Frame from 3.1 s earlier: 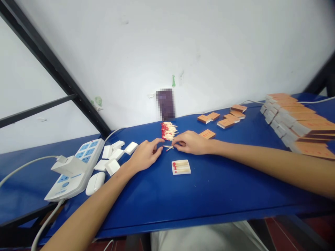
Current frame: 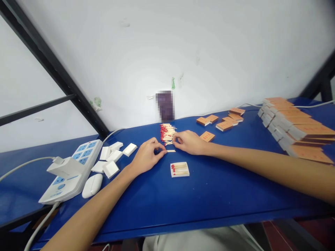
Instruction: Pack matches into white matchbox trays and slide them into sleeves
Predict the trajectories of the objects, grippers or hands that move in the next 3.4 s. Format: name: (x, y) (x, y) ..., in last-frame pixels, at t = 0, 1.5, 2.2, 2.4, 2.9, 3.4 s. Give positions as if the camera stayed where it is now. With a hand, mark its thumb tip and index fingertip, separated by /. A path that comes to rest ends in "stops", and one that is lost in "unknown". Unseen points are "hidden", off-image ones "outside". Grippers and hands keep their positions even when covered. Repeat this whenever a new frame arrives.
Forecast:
right hand: (176, 143)/(176, 144) (177, 148)/(174, 147) (178, 148)/(178, 149) (177, 148)/(177, 150) (175, 148)/(175, 150) (175, 148)/(174, 152)

